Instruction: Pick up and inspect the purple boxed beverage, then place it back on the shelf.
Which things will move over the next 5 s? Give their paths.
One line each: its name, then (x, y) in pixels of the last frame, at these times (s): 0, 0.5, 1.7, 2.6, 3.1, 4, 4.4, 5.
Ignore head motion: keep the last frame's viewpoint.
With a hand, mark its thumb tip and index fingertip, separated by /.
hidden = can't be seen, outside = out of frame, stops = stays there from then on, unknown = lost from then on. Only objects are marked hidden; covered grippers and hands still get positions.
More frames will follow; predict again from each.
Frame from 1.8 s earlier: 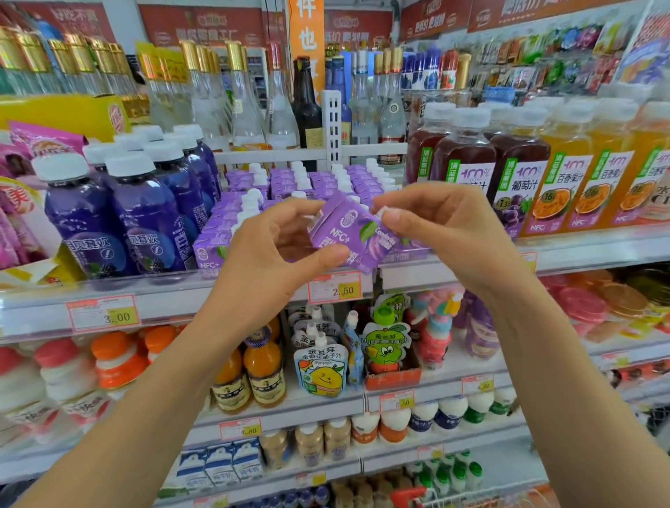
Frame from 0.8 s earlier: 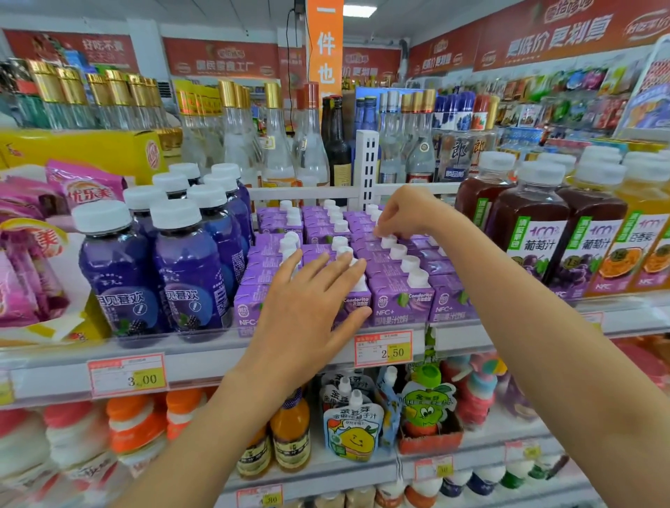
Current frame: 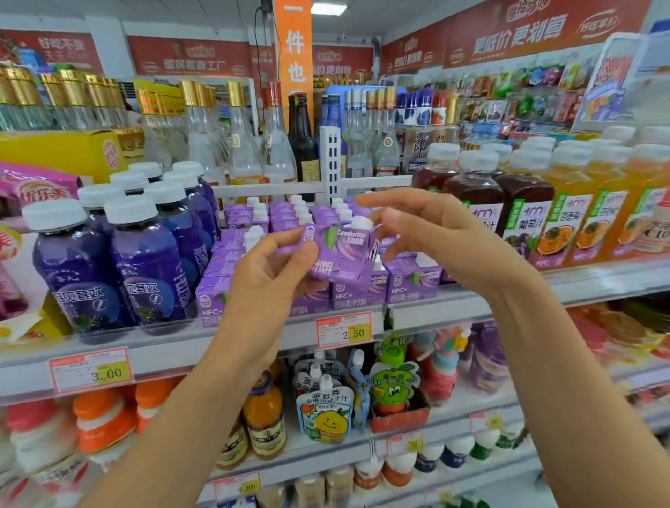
purple juice carton with white cap: (340, 252) (374, 276) (351, 270) (334, 209) (328, 210) hidden hidden hidden
purple juice carton with white cap: hidden hidden hidden hidden hidden (327, 227) (338, 318) (369, 376)
left hand: (315, 247)/(313, 234) (376, 294)/(366, 274) (341, 293)/(334, 252) (324, 291)/(313, 259) (318, 286)/(314, 257) (313, 249)/(293, 211) (309, 297)/(321, 299) (359, 370)/(366, 351)
right hand: (378, 220)/(359, 217) (384, 220)/(389, 245) (391, 225)/(364, 232) (340, 183)/(337, 183) (343, 193)/(344, 198) (350, 196)/(345, 200) (375, 301)/(359, 296) (390, 327)/(373, 327)

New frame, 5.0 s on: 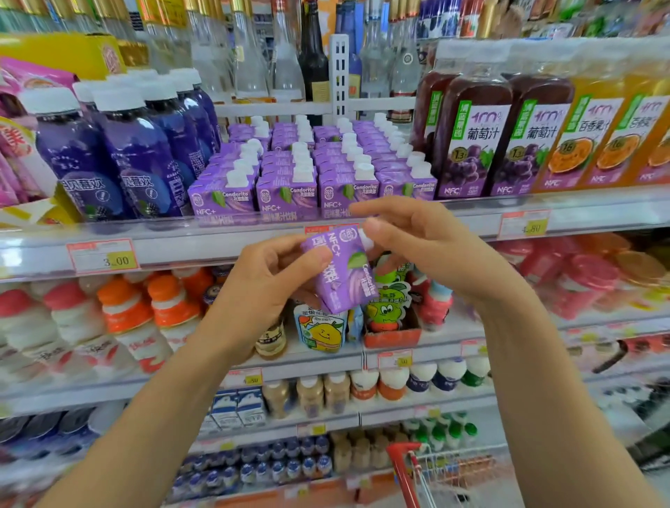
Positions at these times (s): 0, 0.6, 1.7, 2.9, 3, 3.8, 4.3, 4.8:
purple juice carton with white cap: (341, 268) (340, 280) (334, 236) (335, 116) (336, 118) (333, 135) hidden hidden
purple juice carton with white cap: hidden hidden hidden hidden hidden hidden (322, 80) (313, 160)
left hand: (328, 256)/(341, 246) (340, 296)/(340, 266) (325, 256)/(334, 207) (317, 191)/(311, 159) (316, 191)/(311, 160) (304, 188)/(304, 160) (300, 157)/(294, 119) (280, 131)/(304, 150)
right hand: (366, 224)/(352, 227) (365, 247)/(366, 266) (370, 202)/(349, 226) (342, 86)/(341, 83) (342, 88)/(342, 85) (338, 129)/(351, 121) (336, 51)/(337, 55) (353, 151)/(331, 122)

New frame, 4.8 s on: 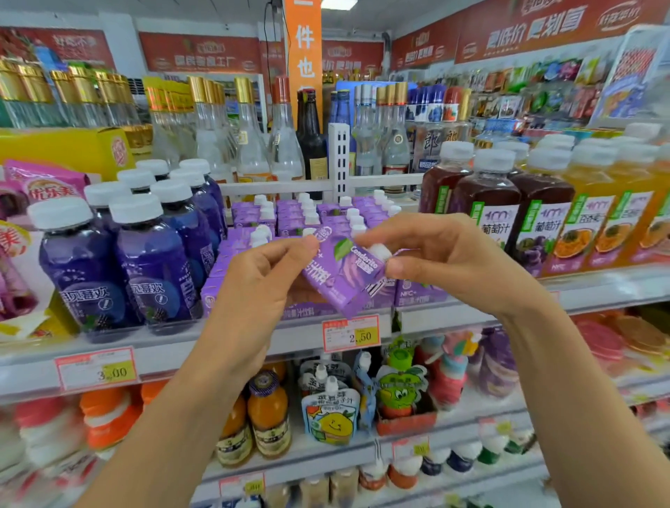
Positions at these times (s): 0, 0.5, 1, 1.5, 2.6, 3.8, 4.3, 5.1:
purple juice carton with white cap: (343, 270) (370, 283) (364, 286) (365, 294) (355, 170) (338, 210) hidden hidden
purple juice carton with white cap: hidden hidden hidden hidden hidden hidden (331, 166) (337, 259)
left hand: (311, 245)/(330, 254) (363, 283)/(362, 258) (364, 314)/(338, 247) (381, 321)/(375, 265) (345, 256)/(321, 216) (327, 276)/(313, 247) (328, 276)/(315, 247) (296, 248)/(317, 269)
right hand: (387, 263)/(361, 234) (414, 242)/(386, 232) (413, 277)/(398, 258) (420, 256)/(386, 251) (372, 139)/(369, 140) (338, 202)/(347, 198) (347, 143)/(344, 149) (384, 254)/(364, 240)

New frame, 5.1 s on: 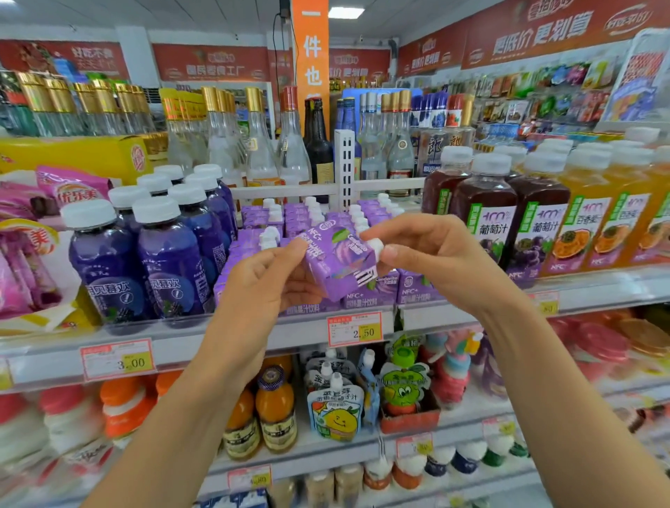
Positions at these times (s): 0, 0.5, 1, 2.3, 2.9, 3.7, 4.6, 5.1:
purple juice carton with white cap: (340, 257) (358, 280) (371, 280) (349, 250) (337, 179) (338, 212) hidden hidden
left hand: (302, 245)/(322, 266) (351, 278)/(358, 269) (365, 297)/(354, 253) (343, 261)/(327, 208) (320, 266)/(319, 249) (320, 270)/(317, 249) (410, 288)/(405, 253) (422, 286)/(407, 265)
right hand: (384, 252)/(365, 239) (396, 263)/(375, 245) (405, 297)/(391, 261) (384, 227)/(370, 222) (348, 157)/(346, 165) (348, 197)/(359, 211) (432, 297)/(450, 252) (439, 306)/(455, 257)

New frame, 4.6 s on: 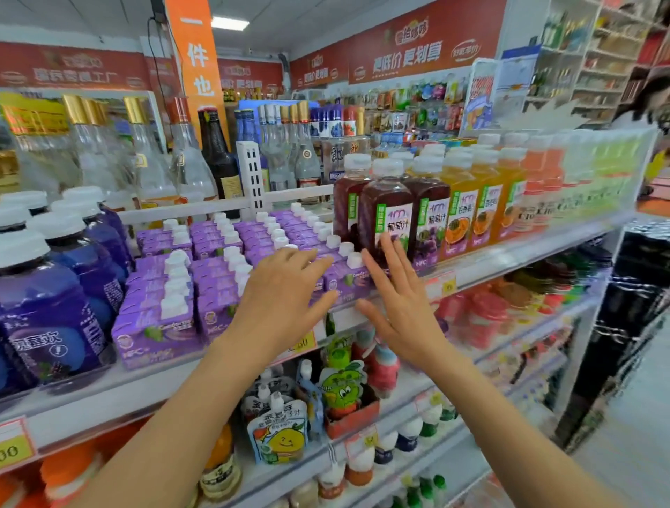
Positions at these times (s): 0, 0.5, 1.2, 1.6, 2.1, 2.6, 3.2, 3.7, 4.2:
purple juice carton with white cap: (350, 281) (350, 281) (389, 278) (383, 321) (387, 339) (383, 348) (377, 337) (357, 261) (346, 277)
left hand: (336, 291)/(326, 257) (347, 286)/(330, 268) (390, 294)/(354, 248) (398, 326)/(372, 290) (402, 346)/(361, 309) (367, 353)/(368, 335) (408, 372)/(381, 313) (357, 278)/(330, 248) (324, 305)/(309, 265)
right hand: (358, 295)/(367, 250) (365, 302)/(371, 254) (406, 267)/(393, 251) (390, 339)/(377, 295) (424, 343)/(402, 315) (419, 326)/(390, 302) (399, 306)/(393, 311) (377, 238)/(373, 228) (352, 259)/(351, 249)

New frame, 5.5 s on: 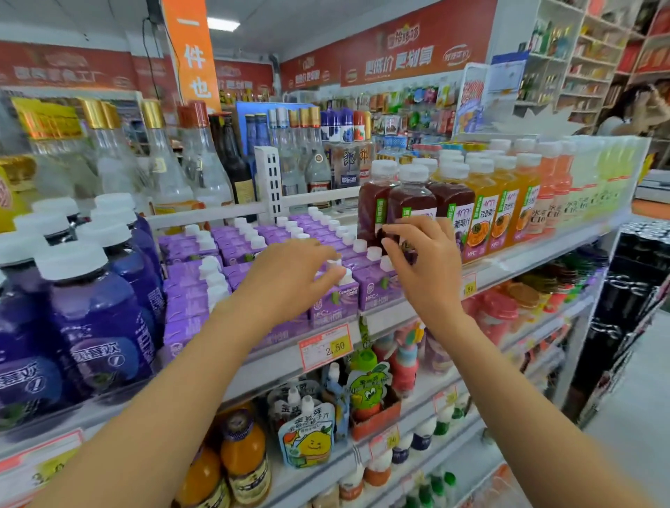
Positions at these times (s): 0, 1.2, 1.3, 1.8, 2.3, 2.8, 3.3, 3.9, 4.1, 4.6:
purple juice carton with white cap: (362, 263) (388, 243) (390, 249) (401, 302) (411, 322) (409, 308) (413, 309) (401, 280) (397, 257) (365, 244)
left hand: (344, 265)/(340, 252) (394, 213)/(396, 210) (395, 217)/(397, 209) (397, 285)/(386, 281) (432, 322)/(414, 271) (435, 348)/(394, 274) (423, 313)/(395, 271) (420, 289)/(402, 261) (424, 269)/(395, 230) (365, 243)/(355, 224)
right hand: (390, 233)/(389, 221) (405, 236)/(412, 198) (397, 244)/(397, 208) (422, 323)/(412, 270) (420, 324)/(403, 285) (450, 314)/(419, 289) (436, 307)/(430, 274) (432, 264)/(418, 251) (418, 235)/(415, 228) (392, 257)/(402, 217)

